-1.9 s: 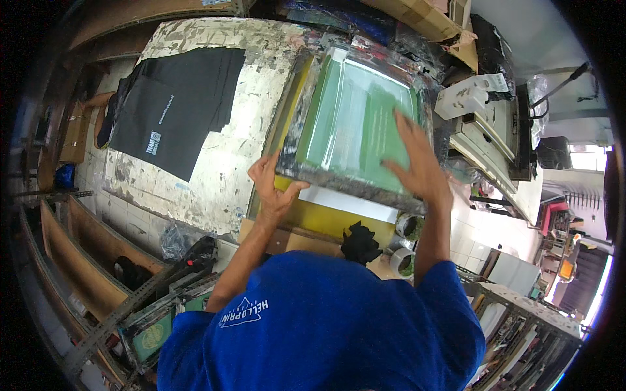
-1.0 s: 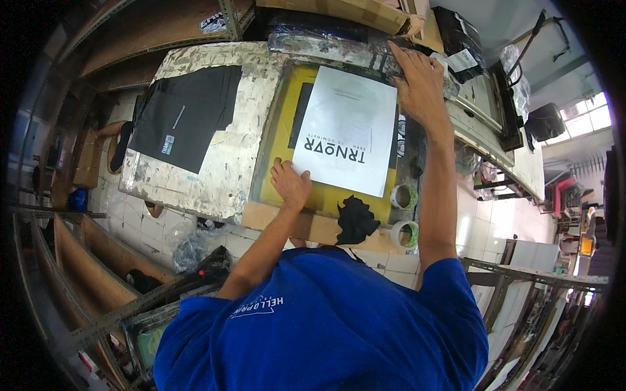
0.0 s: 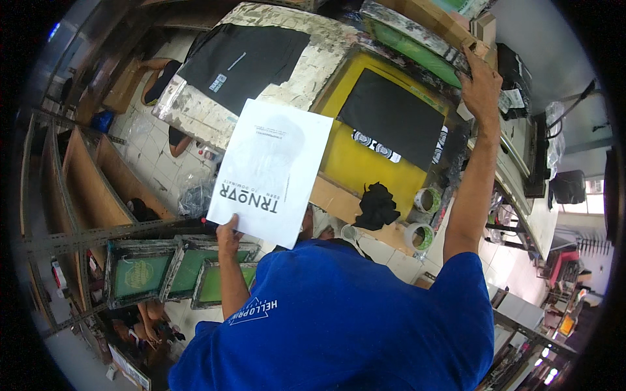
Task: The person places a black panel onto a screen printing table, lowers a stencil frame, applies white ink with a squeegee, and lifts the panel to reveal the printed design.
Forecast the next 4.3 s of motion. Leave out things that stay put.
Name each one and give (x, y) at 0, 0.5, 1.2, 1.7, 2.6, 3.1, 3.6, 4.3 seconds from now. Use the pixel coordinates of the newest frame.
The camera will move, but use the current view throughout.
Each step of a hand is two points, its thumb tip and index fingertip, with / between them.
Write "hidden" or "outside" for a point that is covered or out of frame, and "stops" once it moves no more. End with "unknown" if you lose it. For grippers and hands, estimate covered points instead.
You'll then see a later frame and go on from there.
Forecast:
green mesh screen printing frame: (416, 47) (416, 51) (410, 44) (402, 74) (399, 94) (399, 90) (399, 88) (392, 102)
white paper sheet with TRNOVR logo: (271, 171) (224, 231) (241, 182) hidden hidden hidden hidden hidden
crumpled black rag: (377, 206) (377, 206) (377, 206) (377, 206) (383, 187) (399, 178) (388, 188) (375, 201)
left hand: (235, 215)/(233, 211) (219, 275)/(215, 272) (210, 197)/(201, 200) (342, 108)/(324, 74) (347, 115)/(335, 93) (349, 117)/(327, 77) (349, 122)/(329, 86) (340, 135)/(319, 101)
right hand: (459, 72)/(465, 46) (466, 71)/(467, 44) (461, 74)/(464, 45) (424, 131)/(430, 99) (381, 197)/(391, 182) (410, 171)/(403, 161) (435, 121)/(426, 107) (370, 209)/(379, 194)

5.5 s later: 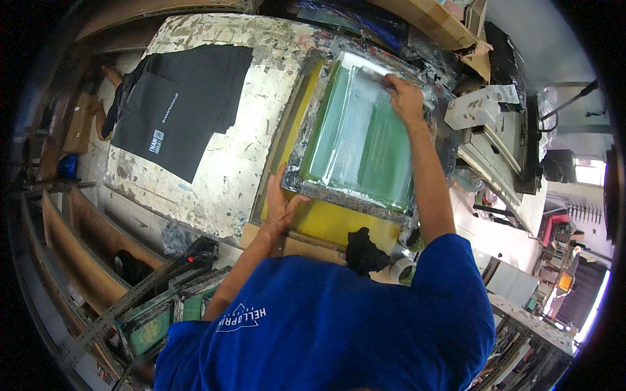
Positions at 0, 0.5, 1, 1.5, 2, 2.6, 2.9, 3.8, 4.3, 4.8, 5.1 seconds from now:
green mesh screen printing frame: (362, 135) (369, 129) (370, 129) (359, 138) (362, 134) (399, 102) (394, 99) stops
ink-stained squeegee: (379, 68) (358, 178) (356, 173) (379, 82) (402, 59) stops
left hand: (312, 197)/(284, 163) (312, 194)/(284, 160) (308, 194)/(288, 164) (305, 201)/(287, 170) (307, 199)/(282, 167) (329, 112)/(306, 86) (308, 141)/(287, 127) (314, 156)/(304, 146) (315, 148)/(300, 132) stops
right hand: (392, 93)/(389, 79) (378, 188)/(374, 167) (367, 187)/(367, 156) (388, 101)/(393, 73) (396, 88)/(407, 56) (457, 177)/(474, 140) stops

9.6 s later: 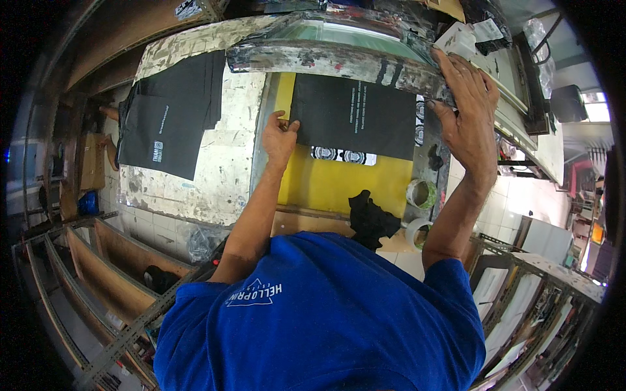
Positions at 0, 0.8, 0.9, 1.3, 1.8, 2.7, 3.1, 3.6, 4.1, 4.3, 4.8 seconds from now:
black fabric panel: (353, 113) (321, 119) (307, 122) (292, 124) (293, 127) stops
left hand: (298, 124)/(284, 114) (262, 114)/(261, 107) (249, 116)/(245, 108) (274, 141)/(244, 127) (265, 134)/(252, 102) (250, 128)/(241, 106) stops
right hand: (436, 100)/(436, 49) (443, 100)/(437, 49) (445, 101)/(439, 50) (445, 100)/(443, 52) (434, 95)/(444, 50) (447, 99)/(448, 55) (449, 102)/(448, 54) (450, 98)/(449, 54) (450, 99)/(449, 54) (448, 98)/(448, 54) (445, 97)/(448, 54)

